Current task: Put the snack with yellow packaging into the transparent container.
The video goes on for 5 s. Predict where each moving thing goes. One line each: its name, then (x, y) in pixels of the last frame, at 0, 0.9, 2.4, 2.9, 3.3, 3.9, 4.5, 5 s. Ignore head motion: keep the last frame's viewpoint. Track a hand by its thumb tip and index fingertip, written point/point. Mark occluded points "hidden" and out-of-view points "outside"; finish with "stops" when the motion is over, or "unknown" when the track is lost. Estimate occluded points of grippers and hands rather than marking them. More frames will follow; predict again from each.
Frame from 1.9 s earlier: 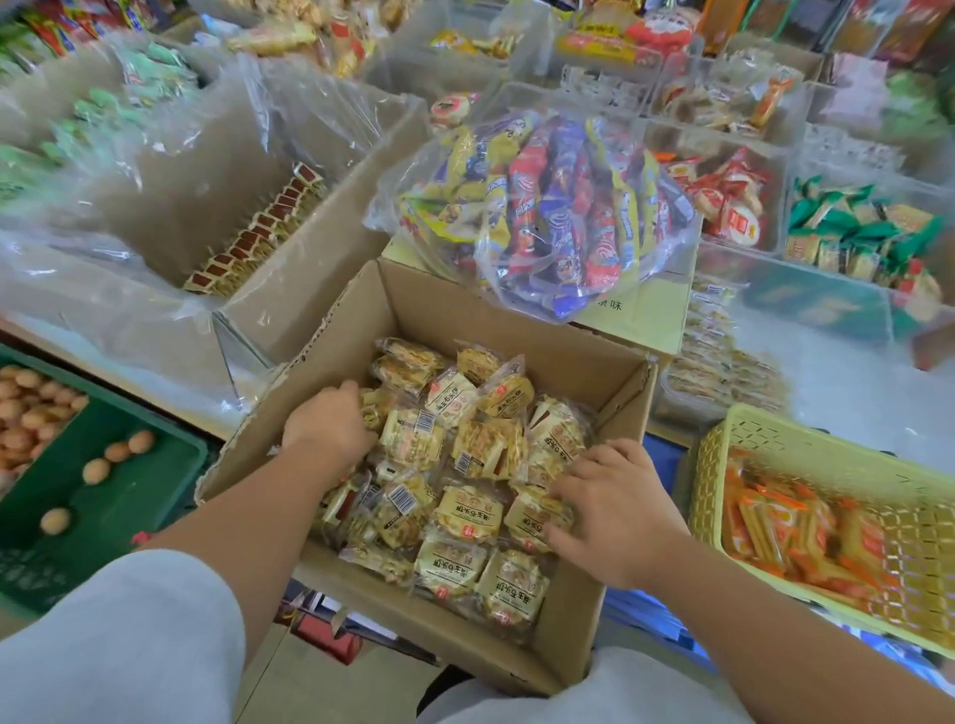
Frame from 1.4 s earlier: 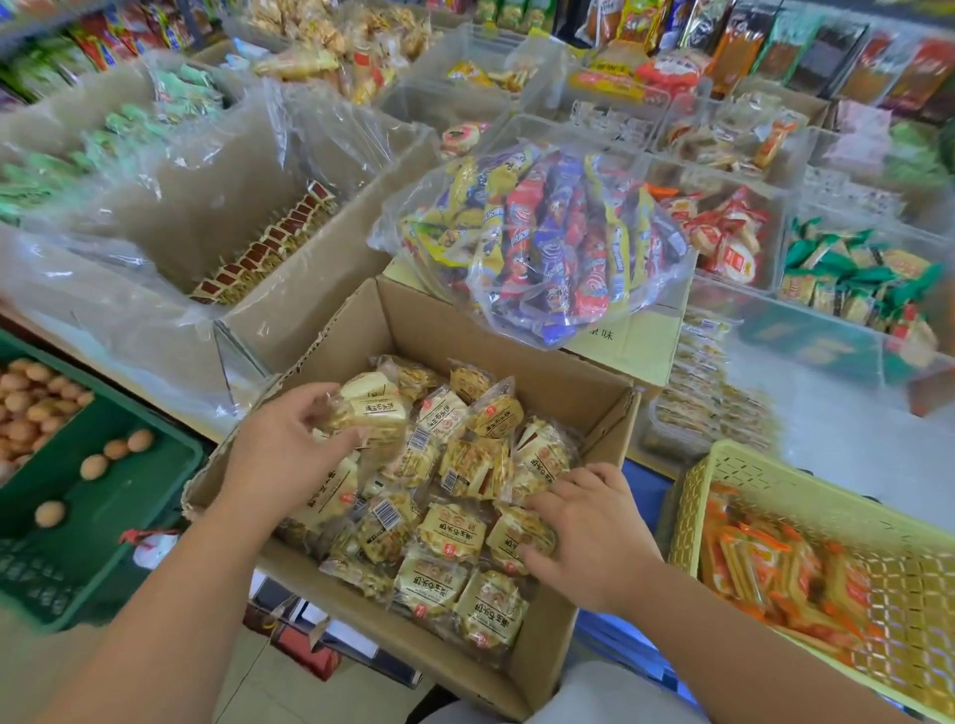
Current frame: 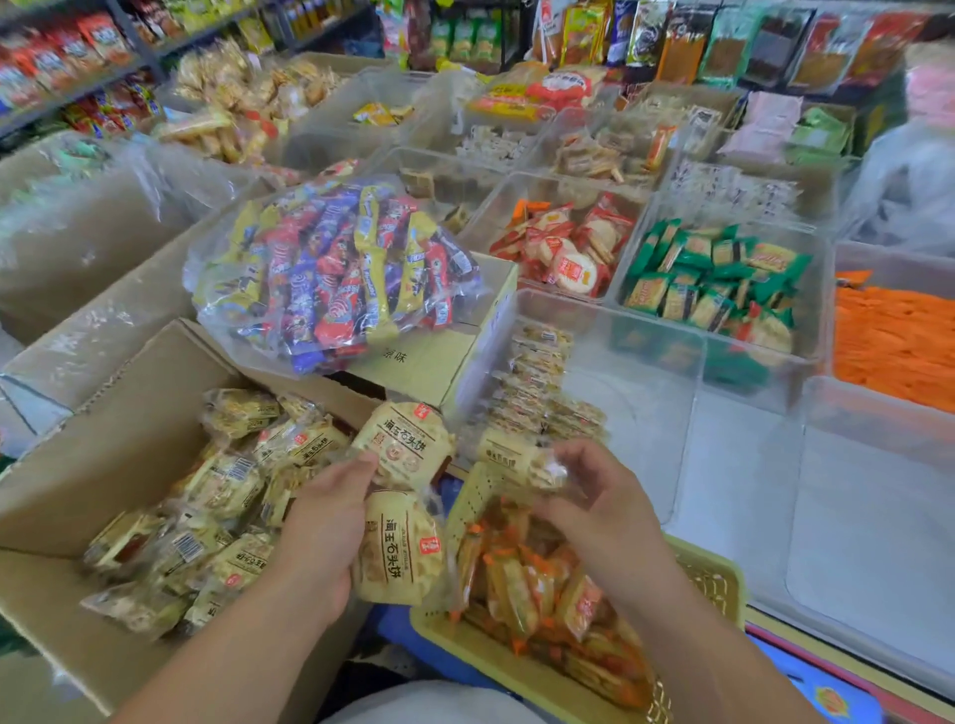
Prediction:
yellow wrapped cracker packet: (518, 455) (543, 453) (581, 397) (580, 392) stops
yellow wrapped cracker packet: (403, 443) (496, 419) (477, 402) (549, 404) (624, 359) (582, 387) (584, 382) (587, 376)
yellow wrapped cracker packet: (400, 546) (484, 518) (476, 479) (481, 469) (497, 443) (497, 446) (509, 417) (609, 340)
left hand: (376, 449)/(390, 452) (483, 426)/(493, 434) (453, 413)/(466, 412) (484, 398)/(498, 431) (502, 421)/(483, 411) (488, 424)/(480, 417) (483, 403)/(479, 398) (522, 416)/(488, 381)
right hand: (531, 501)/(534, 463) (515, 458)/(534, 411) (567, 388)/(576, 358) (568, 416)/(570, 389) (628, 363)/(642, 353) (556, 404)/(574, 373) (544, 432)/(550, 339) (615, 352)/(627, 344)

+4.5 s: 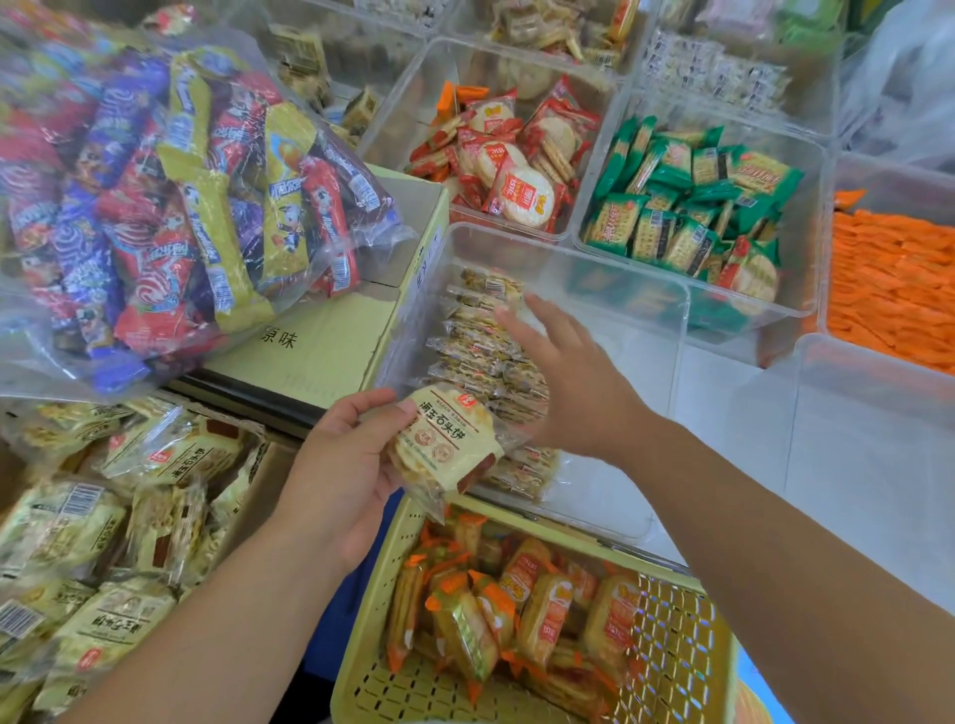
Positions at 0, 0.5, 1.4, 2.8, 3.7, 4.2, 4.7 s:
yellow wrapped cracker packet: (445, 436) (579, 317) (529, 334) (542, 337) stops
yellow wrapped cracker packet: hidden hidden hidden (101, 624) (101, 624) (89, 626) (129, 593)
yellow wrapped cracker packet: hidden hidden hidden hidden outside outside (14, 569)
left hand: (408, 410)/(402, 399) (462, 427)/(414, 371) (473, 479)/(406, 383) (14, 650)/(33, 502) outside outside outside/(13, 510)
right hand: (492, 436)/(496, 308) (585, 326)/(600, 314) (502, 353)/(526, 318) (62, 682)/(150, 608) (95, 656)/(145, 596) outside/(27, 657) (47, 718)/(83, 642)

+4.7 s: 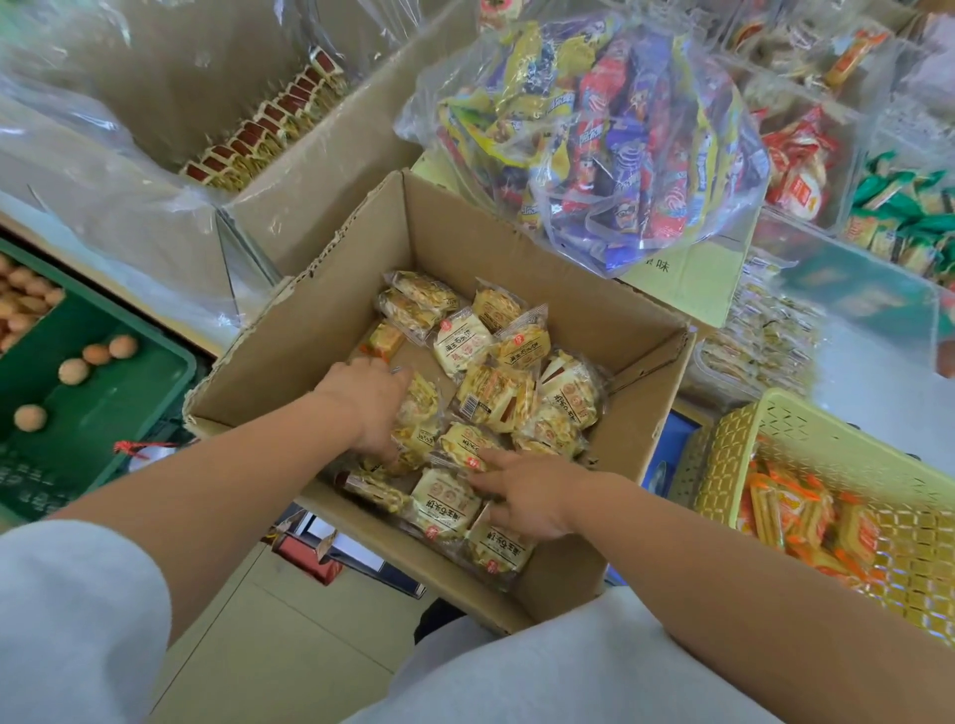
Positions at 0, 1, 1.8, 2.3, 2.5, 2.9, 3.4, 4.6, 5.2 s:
yellow wrapped cracker packet: (466, 446) (483, 429) (495, 419) (847, 399) (899, 384) (903, 276) (786, 290) (819, 291) (819, 291)
yellow wrapped cracker packet: (416, 403) (421, 405) (414, 411) (708, 391) (769, 369) (760, 323) (765, 329) (906, 340) (849, 373)
yellow wrapped cracker packet: hidden hidden (406, 362) (701, 346) (769, 333) (762, 295) (763, 305) (804, 313) (816, 330)
left hand: (401, 459)/(406, 360) (402, 432)/(401, 392) (457, 424)/(401, 376) (766, 417)/(680, 369) (786, 385)/(772, 352) (800, 325)/(715, 287) (777, 347)/(761, 322) (824, 307)/(792, 309) (859, 359)/(808, 336)
right hand: (480, 508)/(466, 468) (501, 458)/(504, 425) (503, 431)/(499, 418) (869, 414)/(886, 401) (920, 397)/(933, 382) (923, 296)/(918, 272) (803, 302)/(779, 283) (926, 347)/(931, 338) (870, 418)/(864, 374)

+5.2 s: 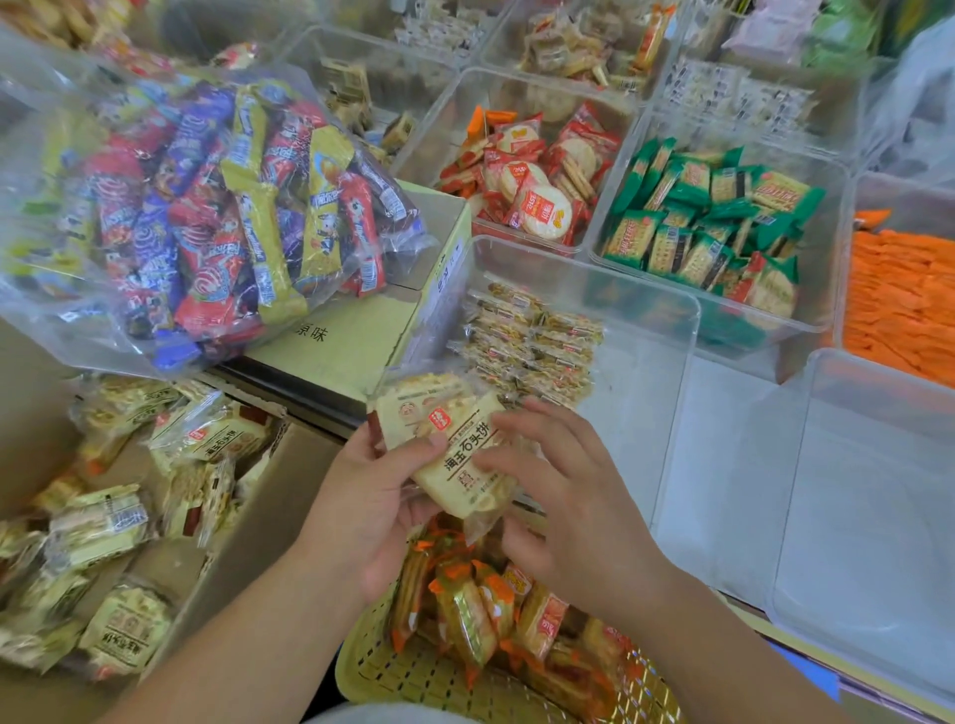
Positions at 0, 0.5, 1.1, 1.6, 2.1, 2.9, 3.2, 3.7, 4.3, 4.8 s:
yellow wrapped cracker packet: (466, 455) (519, 439) (610, 298) (596, 292) (565, 302) (566, 300) (562, 303) (561, 301) (623, 316) (623, 316)
yellow wrapped cracker packet: (413, 408) (497, 409) (504, 388) (558, 382) (544, 393) (450, 355) (446, 374) (444, 383) (416, 436) (444, 441)
clear plastic bin with rows of yellow packets: (555, 376) (555, 376) (555, 376) (555, 376) (555, 376) (555, 376) (555, 376) (555, 376) (552, 379) (580, 382)
left hand: (445, 444)/(436, 408) (526, 425)/(510, 385) (508, 350)/(491, 382) (590, 353)/(567, 335) (572, 356)/(545, 356) (455, 330)/(433, 334) (455, 354)/(420, 381) (442, 366)/(424, 372) (386, 408)/(411, 416) (426, 401)/(440, 415)
right hand: (505, 507)/(479, 456) (528, 397)/(491, 402) (619, 306)/(624, 310) (606, 304)/(608, 306) (581, 310)/(575, 305) (580, 293)/(581, 331) (574, 288)/(583, 332) (585, 285)/(594, 335) (565, 365)/(601, 379) (594, 372)/(612, 376)

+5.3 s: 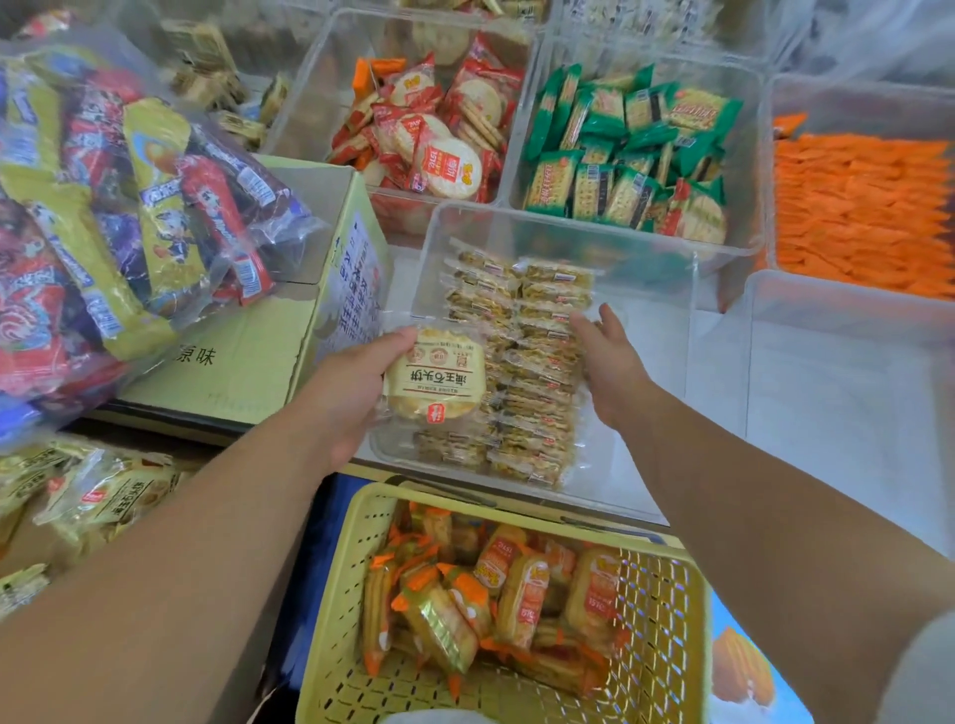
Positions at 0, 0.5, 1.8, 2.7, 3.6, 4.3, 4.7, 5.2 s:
yellow wrapped cracker packet: (436, 378) (453, 376) (611, 401) (594, 484) (607, 507) hidden hidden hidden
left hand: (415, 334)/(433, 348) (425, 334)/(440, 340) (538, 392)/(525, 401) (551, 546)/(507, 448) (450, 579)/(437, 506) outside outside outside
right hand: (571, 313)/(599, 309) (550, 305)/(581, 301) (621, 417)/(588, 375) (614, 464)/(637, 477) (548, 441)/(539, 427) outside/(65, 696) outside/(94, 701) outside/(90, 715)

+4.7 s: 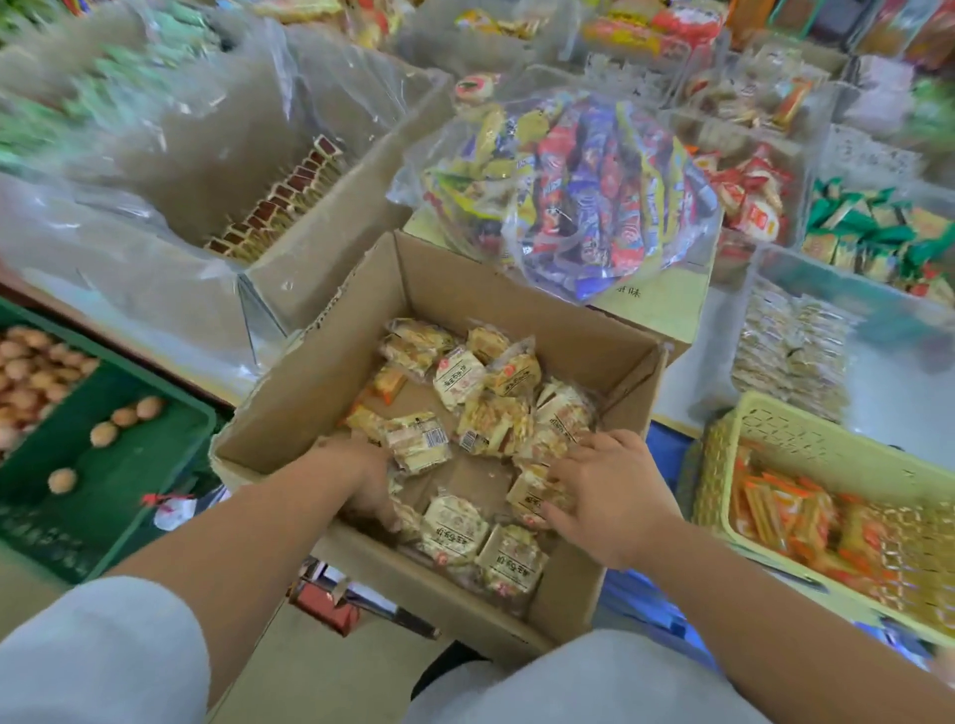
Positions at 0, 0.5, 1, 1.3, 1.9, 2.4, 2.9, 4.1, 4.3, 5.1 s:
bunch of orange-edged snack packets: (378, 394) (378, 394) (383, 378) (398, 395) (385, 390) (613, 417) (847, 473) (839, 540) stops
yellow wrapped cracker packet: (395, 515) (430, 509) (430, 509) (430, 509) (430, 509) (430, 509) (430, 509) (441, 527) (444, 535) (514, 549)
left hand: (406, 527)/(384, 465) (445, 449)/(430, 436) (397, 433)/(408, 381) (383, 461)/(411, 424) (365, 433)/(376, 411) (625, 481)/(619, 443) (671, 510)/(674, 438) (441, 544)/(464, 490) (443, 553)/(446, 510) (527, 576)/(523, 509)
right hand: (539, 501)/(555, 486) (537, 499)/(558, 492) (544, 494)/(569, 498) (541, 495)/(566, 499) (540, 496)/(554, 486) (588, 435)/(576, 400) (807, 481)/(816, 441) (522, 507)/(542, 499) (528, 502)/(545, 501) (544, 468)/(559, 499)

